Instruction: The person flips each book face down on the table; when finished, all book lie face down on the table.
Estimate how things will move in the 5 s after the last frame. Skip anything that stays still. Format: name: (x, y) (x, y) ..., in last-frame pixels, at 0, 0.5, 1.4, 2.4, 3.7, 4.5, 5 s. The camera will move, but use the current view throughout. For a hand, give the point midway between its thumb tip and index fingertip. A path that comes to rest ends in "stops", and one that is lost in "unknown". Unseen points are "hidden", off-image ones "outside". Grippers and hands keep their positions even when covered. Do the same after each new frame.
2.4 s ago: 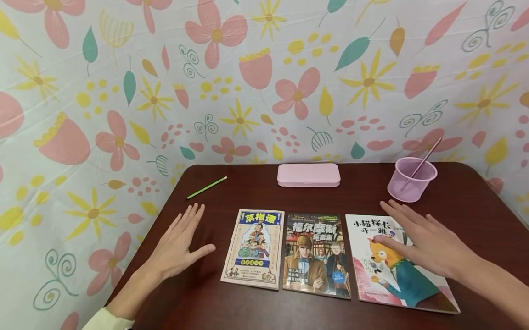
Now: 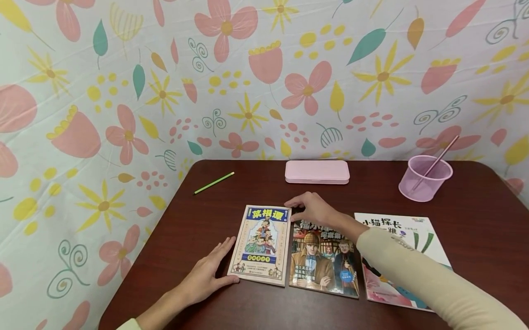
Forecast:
cream book with blue and yellow title: (261, 244) (262, 244) (260, 241) (260, 242) (260, 237) (247, 212) (242, 195)
left hand: (246, 256) (246, 256) (243, 251) (244, 255) (241, 253) (224, 235) (213, 222)
right hand: (296, 211) (294, 213) (293, 213) (293, 212) (294, 208) (288, 185) (287, 177)

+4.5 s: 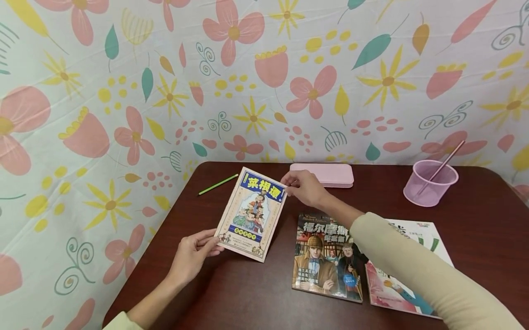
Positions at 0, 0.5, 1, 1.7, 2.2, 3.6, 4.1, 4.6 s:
cream book with blue and yellow title: (251, 214) (247, 196) (249, 206) (257, 223) stops
left hand: (228, 236) (217, 222) (218, 228) (227, 242) (230, 248) (231, 227) (230, 218) (232, 217)
right hand: (292, 188) (291, 179) (291, 186) (291, 198) (290, 200) (292, 226) (295, 227) (297, 229)

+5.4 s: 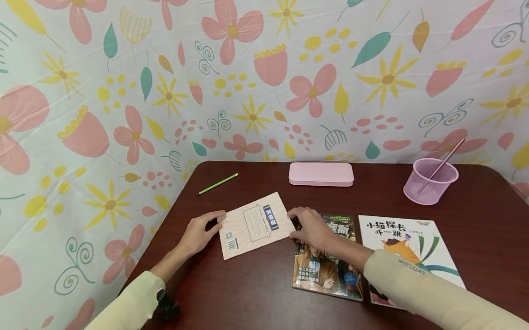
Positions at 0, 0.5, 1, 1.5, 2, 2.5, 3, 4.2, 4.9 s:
cream book with blue and yellow title: (255, 225) (255, 226) (256, 229) (257, 231) (258, 234) (261, 236) stops
left hand: (232, 219) (231, 223) (234, 232) (238, 240) (240, 245) (244, 253) (245, 258) (242, 250) (254, 213)
right hand: (297, 226) (297, 221) (298, 216) (298, 212) (298, 210) (298, 209) (299, 209) (305, 205) (339, 210)

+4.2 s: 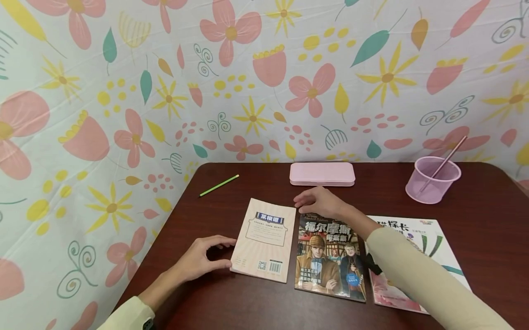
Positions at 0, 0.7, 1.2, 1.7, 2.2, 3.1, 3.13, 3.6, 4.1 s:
dark Sherlock Holmes book: (329, 255) (329, 255) (329, 255) (329, 255) (329, 255) (324, 249) (324, 249) (323, 248) (322, 245)
left hand: (243, 252) (255, 214) (291, 231) (304, 255) (310, 267) (303, 253) stops
right hand: (306, 206) (340, 210) (355, 212) (359, 217) stops

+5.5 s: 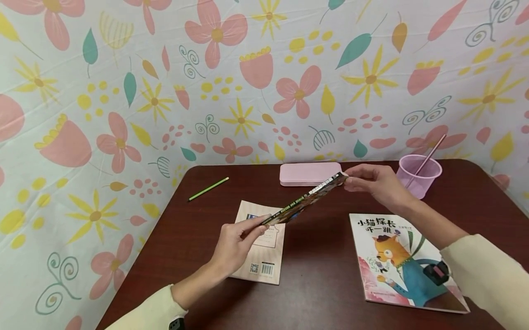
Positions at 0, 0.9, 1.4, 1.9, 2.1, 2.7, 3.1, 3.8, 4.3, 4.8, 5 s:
dark Sherlock Holmes book: (303, 202) (313, 217) (314, 229) (313, 234) (312, 236) (309, 236) stops
left hand: (277, 224) (277, 230) (284, 251) (289, 265) (290, 271) (294, 275) (300, 279) (313, 284) (305, 266) (285, 228) (283, 229)
right hand: (353, 179) (350, 183) (344, 199) (342, 200) (339, 200) (333, 198) (329, 198) (319, 195) (324, 191) (342, 197) (348, 204)

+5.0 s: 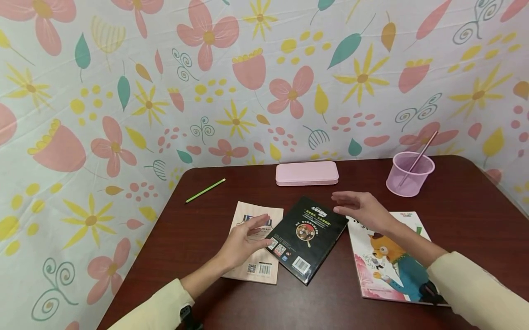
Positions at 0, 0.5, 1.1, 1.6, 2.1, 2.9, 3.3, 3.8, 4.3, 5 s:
dark Sherlock Holmes book: (306, 238) (306, 238) (305, 238) (306, 241) (308, 244) (312, 247) stops
left hand: (279, 229) (280, 236) (281, 241) (283, 249) (286, 258) (291, 268) (294, 272) (294, 272) (294, 272) (298, 245)
right hand: (342, 202) (352, 215) (352, 218) (347, 214) (344, 212) (342, 211) (342, 210) (341, 210) (342, 210) (362, 206)

